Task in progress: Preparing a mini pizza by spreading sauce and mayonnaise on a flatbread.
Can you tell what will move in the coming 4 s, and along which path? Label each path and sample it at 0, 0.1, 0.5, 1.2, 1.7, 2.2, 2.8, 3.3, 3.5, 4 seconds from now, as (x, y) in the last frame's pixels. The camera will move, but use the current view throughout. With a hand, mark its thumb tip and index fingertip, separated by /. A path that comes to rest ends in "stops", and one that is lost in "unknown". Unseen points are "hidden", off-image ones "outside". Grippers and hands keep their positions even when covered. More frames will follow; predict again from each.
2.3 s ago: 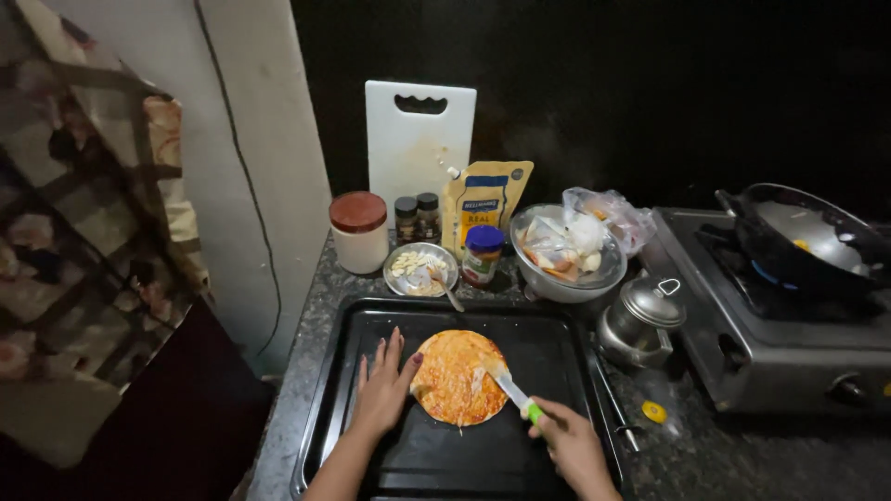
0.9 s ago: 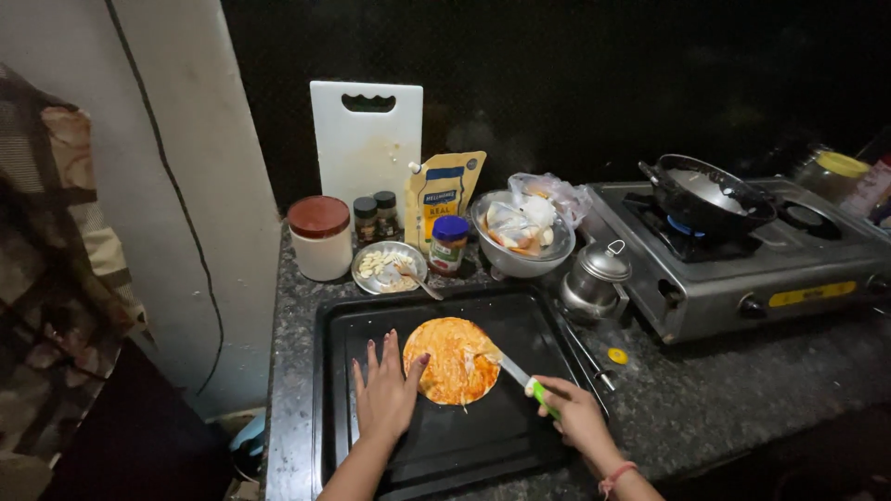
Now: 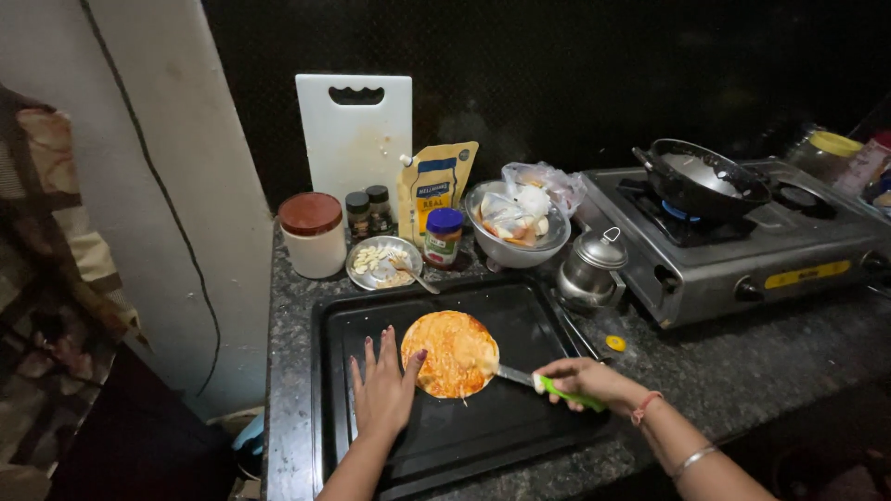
green-handled knife: (532, 380) (534, 386) (530, 383) (524, 364) (520, 384) (518, 364) (527, 359) (522, 374) (531, 365) (533, 339)
right hand: (555, 383)/(536, 378) (559, 387)/(541, 383) (553, 385)/(534, 377) (544, 369)/(528, 358) (543, 384)/(527, 377) (538, 361)/(523, 356) (551, 358)/(535, 351) (545, 372)/(527, 365) (554, 363)/(537, 355) (553, 334)/(537, 328)

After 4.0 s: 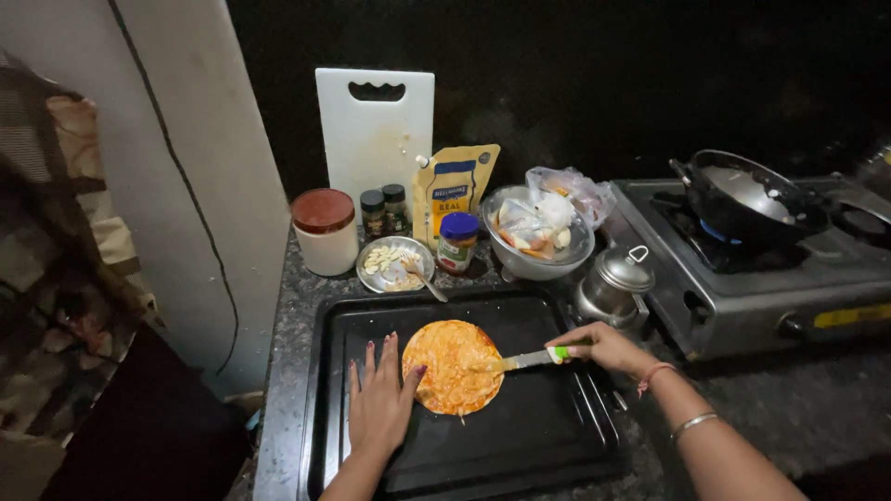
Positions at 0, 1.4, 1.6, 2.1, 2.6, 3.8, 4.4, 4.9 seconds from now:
green-handled knife: (544, 356) (511, 358) (488, 384) (475, 388) (457, 399) (514, 390) (481, 403) (494, 373)
right hand: (567, 354)/(550, 345) (527, 387)/(521, 362) (502, 417)/(497, 390) (485, 424)/(482, 395) (469, 436)/(469, 403) (535, 426)/(527, 399) (510, 436)/(492, 407) (526, 396)/(503, 372)

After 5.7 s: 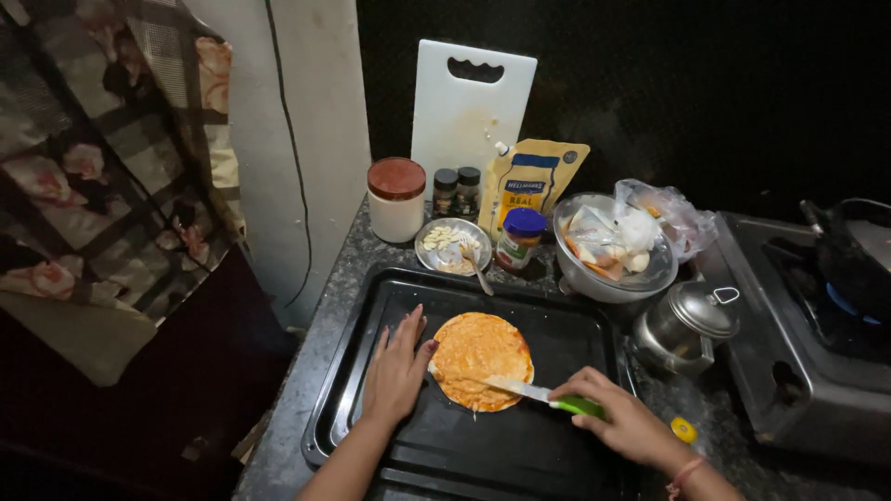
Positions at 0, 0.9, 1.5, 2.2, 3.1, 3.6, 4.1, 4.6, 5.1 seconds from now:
green-handled knife: (540, 395) (533, 385) (520, 392) (574, 386) (531, 386) (533, 353) (552, 361) (553, 406) (564, 430)
right hand: (573, 424)/(547, 395) (566, 416)/(541, 388) (544, 392)/(521, 382) (602, 387)/(580, 375) (557, 387)/(535, 372) (557, 362)/(541, 344) (574, 374)/(561, 354) (577, 423)/(564, 398) (586, 452)/(575, 423)

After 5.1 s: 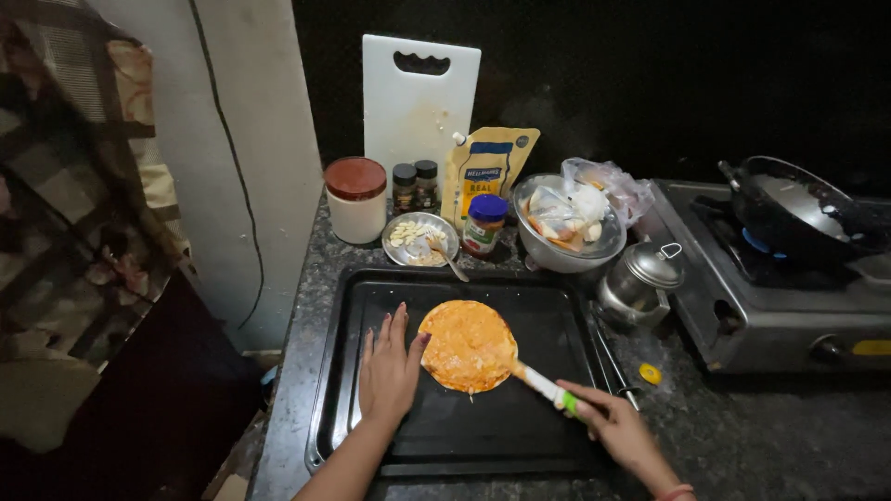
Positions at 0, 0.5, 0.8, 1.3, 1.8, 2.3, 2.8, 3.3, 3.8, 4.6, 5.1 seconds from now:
green-handled knife: (551, 391) (537, 387) (529, 400) (510, 393) (520, 381) (533, 363) (483, 317) (515, 315) (473, 309) (461, 343) (428, 337)
left hand: (424, 335)/(399, 306) (422, 337)/(397, 308) (423, 338)/(398, 308) (423, 337)/(398, 308) (420, 338)/(396, 310) (417, 337)/(394, 308) (412, 330)/(392, 301) (399, 322)/(389, 304) (479, 323)/(494, 352) (449, 345)/(465, 374) (400, 351)/(412, 385)
right hand: (574, 406)/(560, 383) (561, 425)/(547, 386) (557, 439)/(537, 402) (542, 428)/(522, 391) (552, 412)/(531, 380) (562, 362)/(541, 348) (503, 310)/(489, 304) (539, 329)/(525, 317) (484, 340)/(484, 325) (470, 344)/(460, 331) (471, 304)/(463, 293)

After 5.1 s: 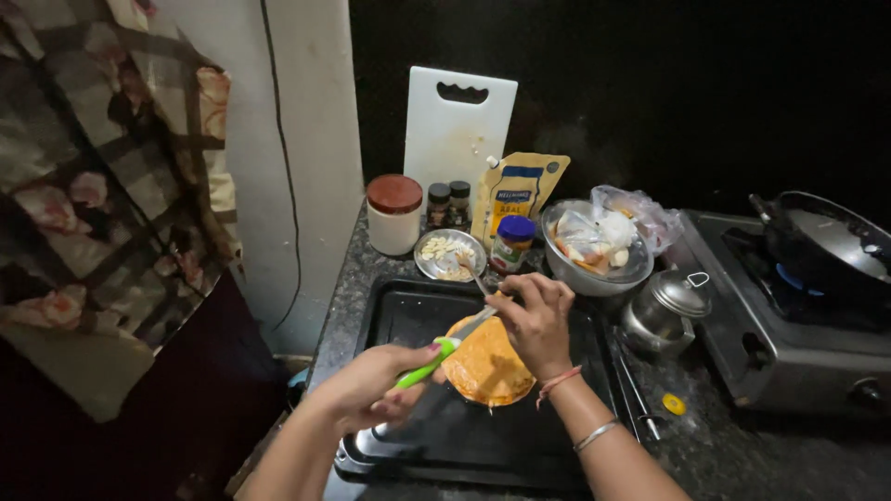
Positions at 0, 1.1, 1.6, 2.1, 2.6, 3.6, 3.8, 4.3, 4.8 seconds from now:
green-handled knife: (457, 338) (424, 309) (429, 305) (445, 297) (467, 292) (463, 296) (465, 299) (469, 301) (477, 305)
left hand: (430, 349)/(439, 382) (411, 320)/(420, 352) (415, 318)/(424, 347) (427, 306)/(442, 337) (470, 311)/(478, 326) (466, 316)/(478, 332) (468, 319)/(479, 334) (472, 323)/(482, 336) (481, 329)/(488, 340)
right hand: (498, 312)/(492, 300) (513, 338)/(508, 343) (511, 336)/(513, 338) (522, 338)/(515, 339) (520, 314)/(513, 317) (543, 337)/(536, 340) (545, 344)/(546, 341) (559, 388)/(535, 360) (529, 384)/(514, 351)

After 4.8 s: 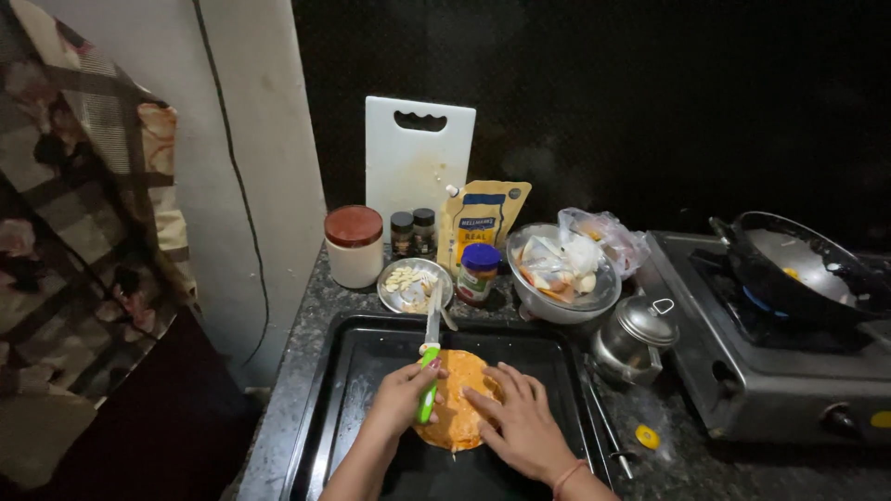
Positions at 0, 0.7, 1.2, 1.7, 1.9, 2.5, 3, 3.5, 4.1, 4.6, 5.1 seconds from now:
green-handled knife: (432, 341) (429, 344) (429, 346) (414, 339) (413, 337) (399, 319) (428, 302) (592, 275) outside (881, 288) (870, 291)
black stove knob: (840, 420) (840, 420) (840, 420) (840, 420) (840, 420) (840, 420) (840, 420) (840, 420) (845, 410) (802, 408) (801, 402)
left hand: (435, 367)/(444, 376) (432, 367)/(442, 380) (430, 370)/(441, 382) (412, 355)/(429, 372) (411, 352)/(427, 372) (408, 331)/(398, 351) (426, 317)/(429, 334) (586, 294)/(588, 317) outside (885, 307)/(882, 330) (875, 312)/(873, 334)
right hand: (482, 426)/(466, 391) (504, 433)/(502, 390) (485, 427)/(487, 387) (497, 437)/(504, 393) (498, 434)/(505, 397) (511, 411)/(513, 410) (482, 345)/(498, 315) (681, 306)/(705, 279) (881, 378)/(884, 378) (824, 405)/(837, 369) (824, 413)/(804, 412)

